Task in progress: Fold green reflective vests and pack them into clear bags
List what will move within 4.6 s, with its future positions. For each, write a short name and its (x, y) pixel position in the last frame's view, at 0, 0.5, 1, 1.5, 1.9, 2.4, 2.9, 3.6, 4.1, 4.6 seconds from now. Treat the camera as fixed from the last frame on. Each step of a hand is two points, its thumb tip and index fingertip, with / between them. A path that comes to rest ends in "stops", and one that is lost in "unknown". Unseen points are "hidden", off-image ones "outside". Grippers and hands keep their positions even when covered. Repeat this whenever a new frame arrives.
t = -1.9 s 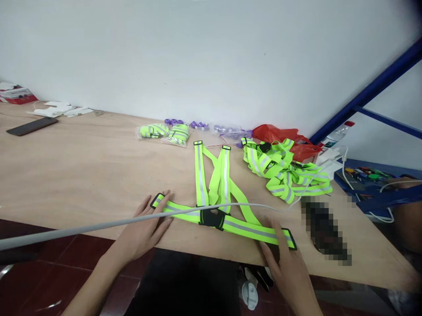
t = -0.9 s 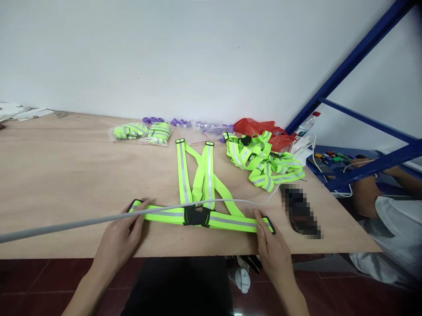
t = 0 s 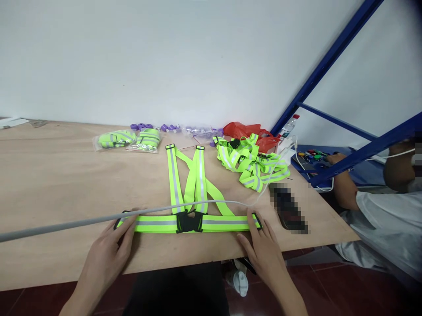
left hand: (131, 226)/(138, 212) (131, 225)/(137, 213) (133, 226)/(140, 212) (133, 225)/(140, 212) (136, 225)/(138, 212) (136, 225)/(129, 212) (130, 229)/(120, 219) (133, 229)/(124, 217) (134, 228)/(129, 213) (133, 229)/(134, 211)
right hand: (239, 233)/(245, 209) (241, 239)/(233, 218) (239, 241)/(246, 216) (242, 235)/(244, 214) (252, 221)/(262, 207) (253, 222)/(257, 214) (254, 224)/(257, 217) (253, 224)/(254, 227) stops

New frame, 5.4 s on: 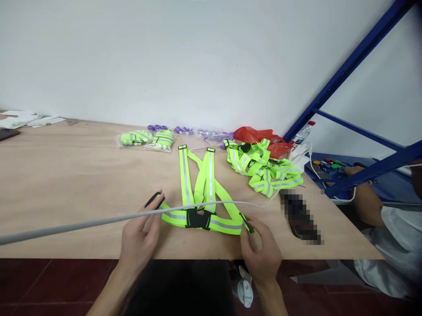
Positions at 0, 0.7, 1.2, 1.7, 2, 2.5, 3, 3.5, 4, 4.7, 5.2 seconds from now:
green reflective strap vest: (201, 202) (206, 198) (207, 198) (207, 198) (207, 197) (207, 198) (202, 195) (203, 192) (204, 193) (206, 199) (205, 184)
left hand: (161, 212)/(163, 195) (214, 228)/(228, 213) (215, 223)/(215, 229) (220, 228)/(225, 226) (214, 226)/(219, 222) (213, 237)/(220, 222) unknown
right hand: (245, 226)/(246, 219) (245, 224)/(246, 218) (244, 223)/(245, 218) (243, 224)/(243, 220) (247, 223)/(246, 223) (263, 220)/(267, 229) (198, 229)/(189, 228) (199, 217)/(198, 224) (192, 227)/(190, 228) (225, 230)/(222, 221) unknown

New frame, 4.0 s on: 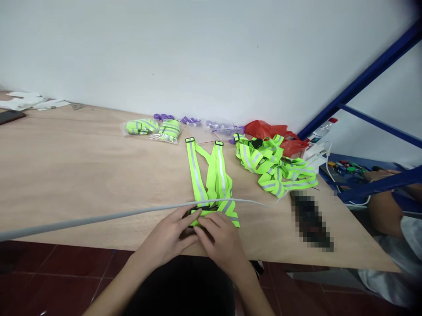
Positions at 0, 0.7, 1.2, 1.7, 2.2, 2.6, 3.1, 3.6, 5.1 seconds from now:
green reflective strap vest: (212, 190) (213, 196) (213, 180) (213, 187) (212, 188) (214, 189) (214, 190) (216, 200) (215, 197)
left hand: (195, 231)/(204, 212) (198, 228)/(200, 217) (231, 231)/(228, 222) (224, 235)/(233, 232) (219, 241)/(229, 239) (216, 241)/(229, 237) (215, 239)/(228, 237) (209, 256)/(216, 259) (217, 251)/(239, 251)
right hand: (198, 224)/(196, 225) (232, 229)/(229, 220) unknown

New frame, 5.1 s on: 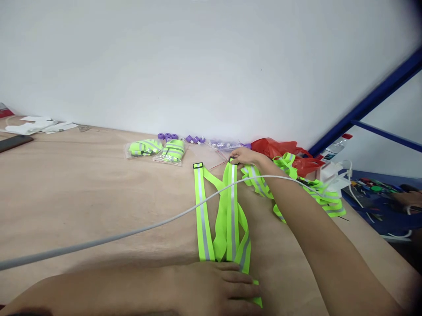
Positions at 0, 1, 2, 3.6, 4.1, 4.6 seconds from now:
green reflective strap vest: (226, 233) (226, 239) (231, 234) (226, 249) stops
right hand: (228, 165)/(230, 162) (199, 170)/(196, 165) (206, 184)/(203, 171) outside/(236, 301) outside/(234, 300) outside/(235, 294)

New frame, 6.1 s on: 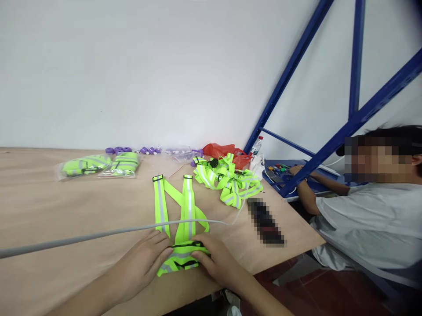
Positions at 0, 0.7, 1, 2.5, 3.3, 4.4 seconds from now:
left hand: (173, 247)/(173, 259) (173, 243)/(176, 238) (171, 246)/(179, 233) (169, 252)/(182, 232) (167, 250)/(178, 239) (171, 271)/(171, 252)
right hand: (193, 253)/(188, 242) (190, 249)/(194, 231) (191, 247)/(193, 230) (192, 247)/(192, 226) (187, 279)/(185, 238) (190, 269)/(181, 247)

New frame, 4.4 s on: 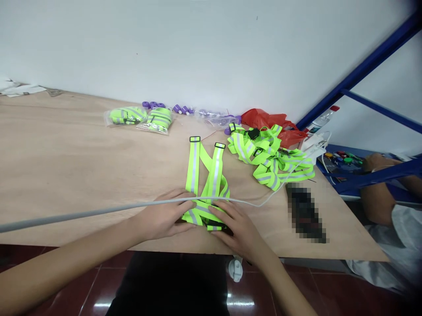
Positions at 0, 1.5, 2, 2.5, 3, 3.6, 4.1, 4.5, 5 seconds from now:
green reflective strap vest: (206, 195) (209, 179) (208, 178) (208, 177) (209, 174) (210, 179) stops
left hand: (195, 225)/(196, 210) (201, 180)/(197, 181) (198, 181)/(202, 171) (206, 196)/(207, 180) (205, 198)/(220, 191) (214, 212)/(229, 192) stops
right hand: (212, 229)/(206, 208) (222, 188)/(217, 177) (221, 186)/(217, 178) (220, 187)/(217, 180) (214, 199)/(216, 183) (219, 191)/(218, 193) (219, 187)/(219, 191) (220, 156)/(218, 151) (216, 150)/(213, 148)

